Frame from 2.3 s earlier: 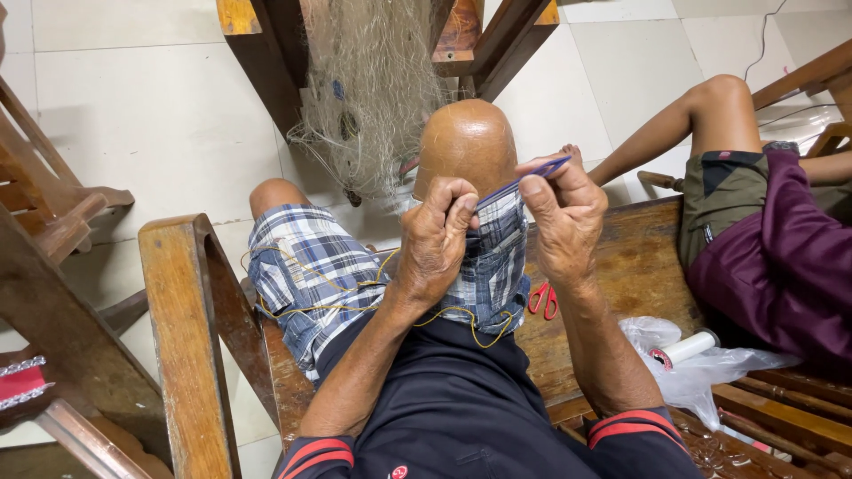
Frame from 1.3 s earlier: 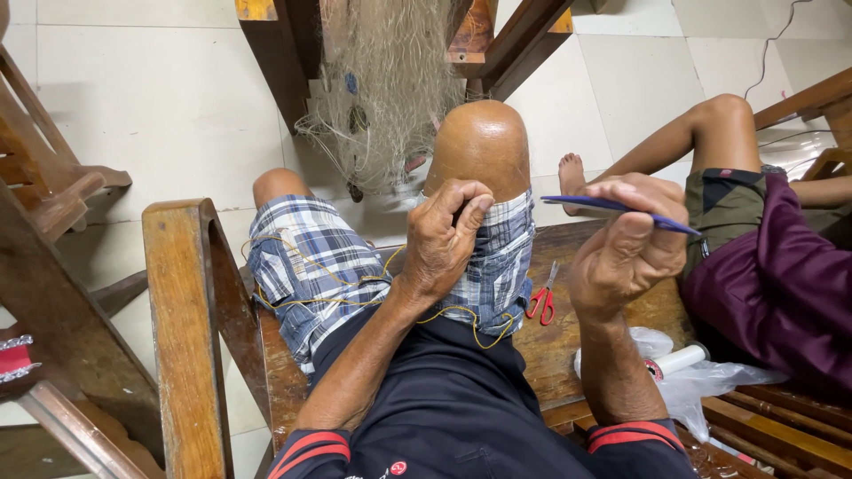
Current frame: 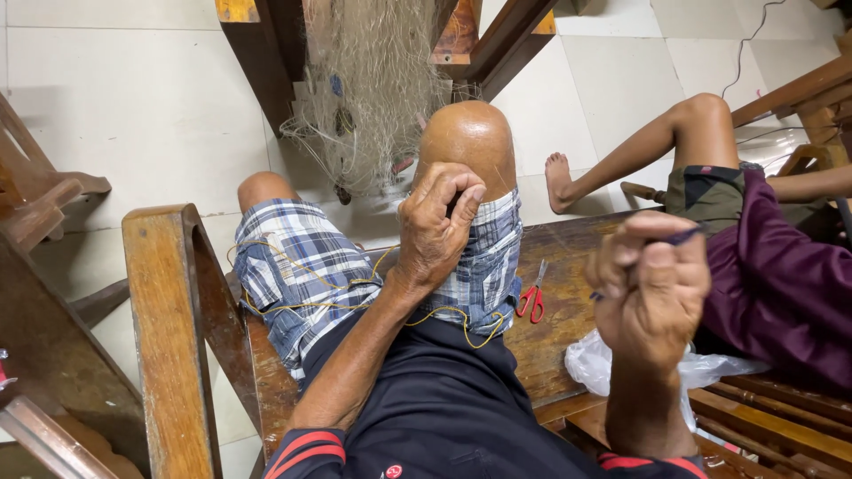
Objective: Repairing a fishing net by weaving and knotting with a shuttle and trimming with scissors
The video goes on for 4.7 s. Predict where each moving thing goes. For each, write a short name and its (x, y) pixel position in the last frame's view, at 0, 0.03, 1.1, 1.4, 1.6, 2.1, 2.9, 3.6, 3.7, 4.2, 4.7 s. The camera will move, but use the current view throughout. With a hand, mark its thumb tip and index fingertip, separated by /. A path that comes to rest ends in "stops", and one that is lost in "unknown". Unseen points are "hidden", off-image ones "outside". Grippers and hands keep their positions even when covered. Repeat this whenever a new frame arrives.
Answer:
blue netting shuttle: (652, 255) (639, 253) (481, 299) (463, 322) (471, 338) (428, 347) (497, 402) (462, 374) (464, 371) (461, 372) (478, 384)
thin clear fishing line: (498, 178) (497, 178) (475, 174) (476, 172) (467, 181) hidden hidden hidden hidden hidden hidden
left hand: (476, 185)/(478, 188) (476, 185)/(479, 188) (463, 190)/(465, 195) (459, 180)/(459, 189) (457, 173)/(457, 181) (445, 165)/(448, 170) stops
right hand: (640, 244)/(635, 230) (626, 240)/(624, 226) (466, 293)/(453, 292) (459, 316)/(449, 309) (463, 326)/(452, 319) (416, 333)/(404, 327) (477, 381)/(458, 372) (443, 369)/(430, 365) (443, 368)/(432, 366) (441, 367)/(434, 367) (455, 374)/(449, 373)

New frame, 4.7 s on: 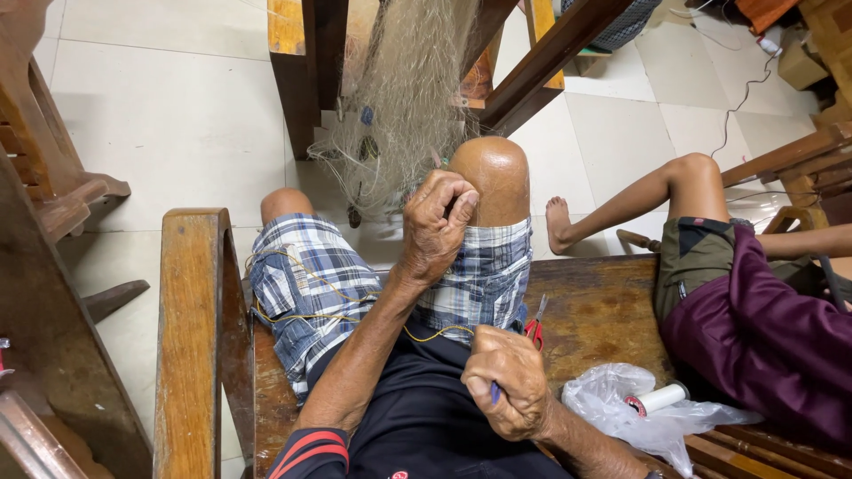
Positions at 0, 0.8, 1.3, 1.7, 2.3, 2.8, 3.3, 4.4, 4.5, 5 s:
blue netting shuttle: (495, 391) (560, 358) (637, 390) (653, 303) (751, 374) (607, 326) (532, 301) (364, 223) (344, 218) (342, 225)
left hand: (471, 191)/(471, 199) (480, 197)/(482, 184) (479, 197)/(480, 193) (467, 199)/(468, 200) (473, 207)/(476, 205) (451, 221)/(454, 197) (520, 313)/(526, 302) (367, 222)/(356, 220) (347, 220)/(334, 212) (341, 226)/(331, 214)
right hand: (476, 379)/(466, 381) (546, 364)/(509, 337) (612, 383)/(584, 344) (670, 295)/(643, 268) (767, 382)/(716, 372) (607, 327)/(593, 320) (526, 303)/(528, 295) (484, 201)/(491, 207) (486, 206)/(496, 214) (488, 213)/(496, 223)

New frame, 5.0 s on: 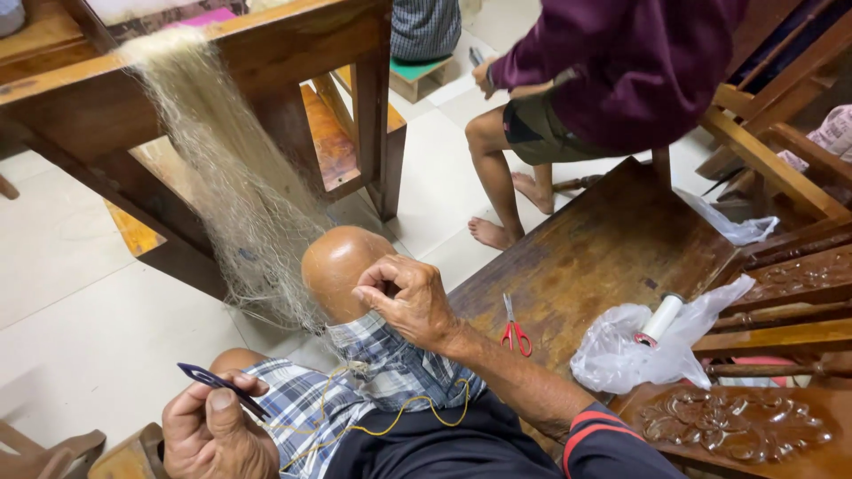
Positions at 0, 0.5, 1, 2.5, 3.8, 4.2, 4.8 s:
blue netting shuttle: (224, 389) (222, 380) (211, 375) (354, 330) (375, 308) (395, 277) (337, 271)
thin clear fishing line: hidden hidden hidden hidden (320, 286) (362, 260) hidden
left hand: (220, 392)/(210, 384) (229, 390)/(225, 380) (208, 387)/(218, 376) (345, 341)/(361, 340) (352, 323)/(355, 319) (335, 309)/(336, 320) (334, 306)/(331, 317)
right hand: (357, 289)/(367, 293) (362, 281)/(368, 286) (364, 276)/(371, 280) (371, 316)/(376, 316) (377, 295)/(372, 298) (385, 267)/(379, 267) (329, 246)/(346, 255)

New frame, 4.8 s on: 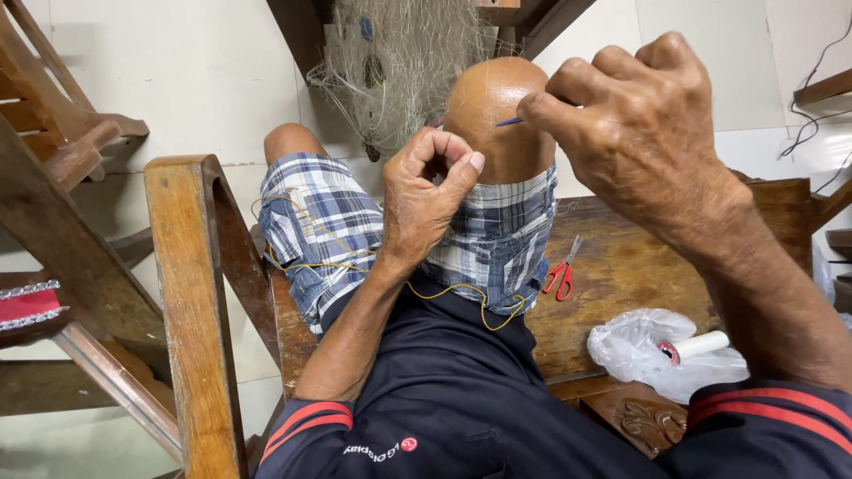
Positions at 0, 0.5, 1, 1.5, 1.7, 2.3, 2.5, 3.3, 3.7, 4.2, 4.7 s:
blue netting shuttle: (516, 120) (501, 133) (492, 144) (500, 138) (494, 131) (433, 146) (410, 165) (204, 172) (230, 225) (413, 269) (411, 248)
left hand: (477, 157)/(466, 167) (478, 158)/(468, 169) (481, 163)/(471, 156) (472, 158)/(467, 161) (452, 157)/(448, 161) (381, 164)/(374, 168) (354, 180)/(341, 178) (171, 222)/(145, 227) (191, 238)/(176, 222) (376, 291)/(362, 281) (397, 244)/(423, 237)
right hand: (531, 82)/(539, 107) (519, 96)/(523, 112) (512, 128)/(513, 116) (498, 143)/(498, 96) (505, 151)/(520, 85) (530, 210)/(541, 99) (534, 215)/(544, 104) (526, 207)/(550, 100) (527, 204)/(554, 100) (491, 318)/(481, 239) (431, 268)/(424, 245)

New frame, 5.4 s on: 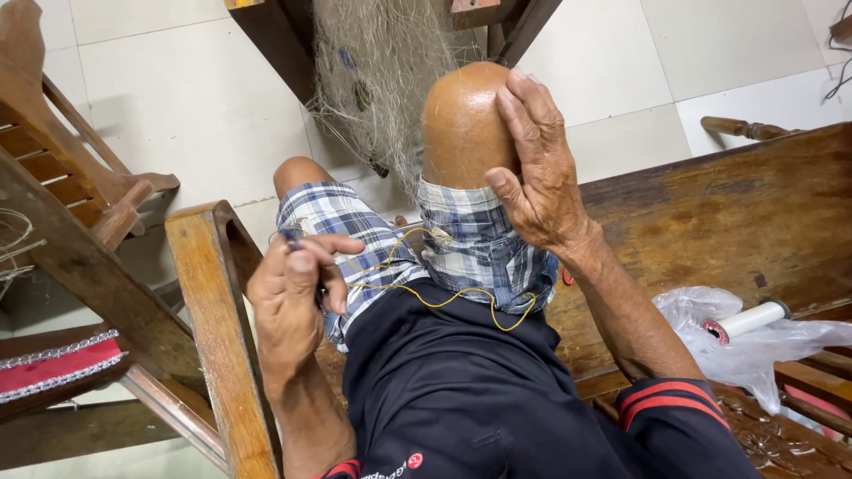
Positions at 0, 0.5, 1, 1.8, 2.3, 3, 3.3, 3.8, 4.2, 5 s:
blue netting shuttle: (304, 259) (344, 255) (312, 273) (283, 325) (274, 346) (306, 360) (297, 371) (223, 397) (234, 404) (241, 455)
thin clear fishing line: hidden (442, 151) (449, 153) (445, 160) (440, 165) (442, 164) (439, 165) (432, 169) (436, 162) (437, 163)
left hand: (303, 255)/(328, 266) (347, 262)/(358, 285) (316, 282)/(326, 278) (291, 331)/(302, 314) (289, 348)/(298, 328) (327, 357)/(323, 342) (326, 363)/(320, 346) (264, 362)/(254, 347) (274, 369)/(266, 360) (288, 424)/(288, 413)
right hand: (493, 177)/(503, 95) (492, 179)/(499, 98) (489, 175)/(486, 103) (482, 173)/(485, 104) (471, 162)/(483, 101) (479, 133)/(467, 127) (459, 124)/(457, 125) (458, 121)/(459, 122) (464, 111)/(467, 118) (466, 117)/(469, 120)

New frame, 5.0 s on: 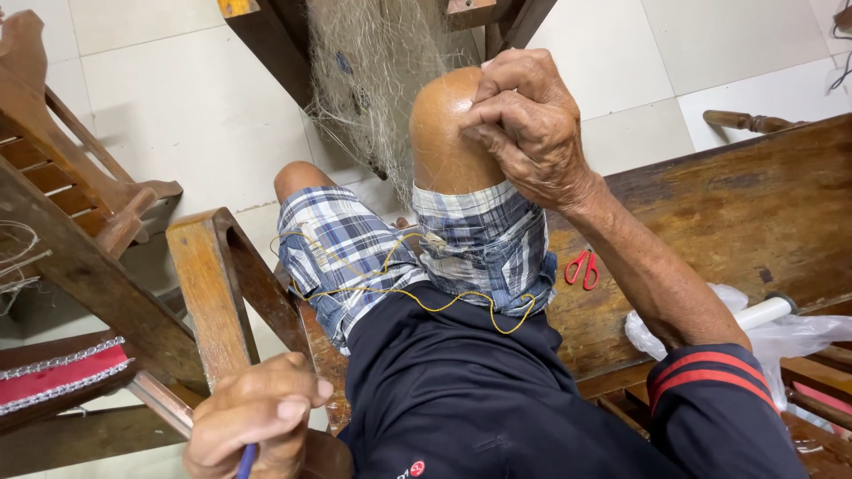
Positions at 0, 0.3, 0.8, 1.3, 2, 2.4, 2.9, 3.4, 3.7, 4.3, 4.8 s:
blue netting shuttle: (248, 458) (231, 472) (276, 393) (334, 269) (390, 202) (396, 197) (373, 201) (359, 279) (464, 316) (477, 282) (469, 362)
thin clear fishing line: (437, 166) (439, 174) hidden hidden hidden hidden hidden hidden (479, 184) (489, 253) (488, 177)
left hand: (294, 427)/(294, 416) (301, 420)/(286, 418) (312, 356)/(311, 343) (348, 254)/(355, 234) (402, 198)/(408, 178) (403, 190)/(403, 182) (382, 196)/(381, 183) (373, 279)/(378, 252) (470, 328)/(476, 304) (474, 304)/(479, 270) (456, 354)/(476, 323)
right hand: (465, 120)/(468, 123) (472, 129)/(464, 127) (498, 251)/(542, 173) (515, 273)/(544, 158) (563, 203)/(550, 136) (545, 179)/(541, 172) (569, 172)/(568, 177) (576, 187)/(583, 166) (540, 225)/(528, 223) (508, 232)/(524, 250) (508, 207)/(520, 224)

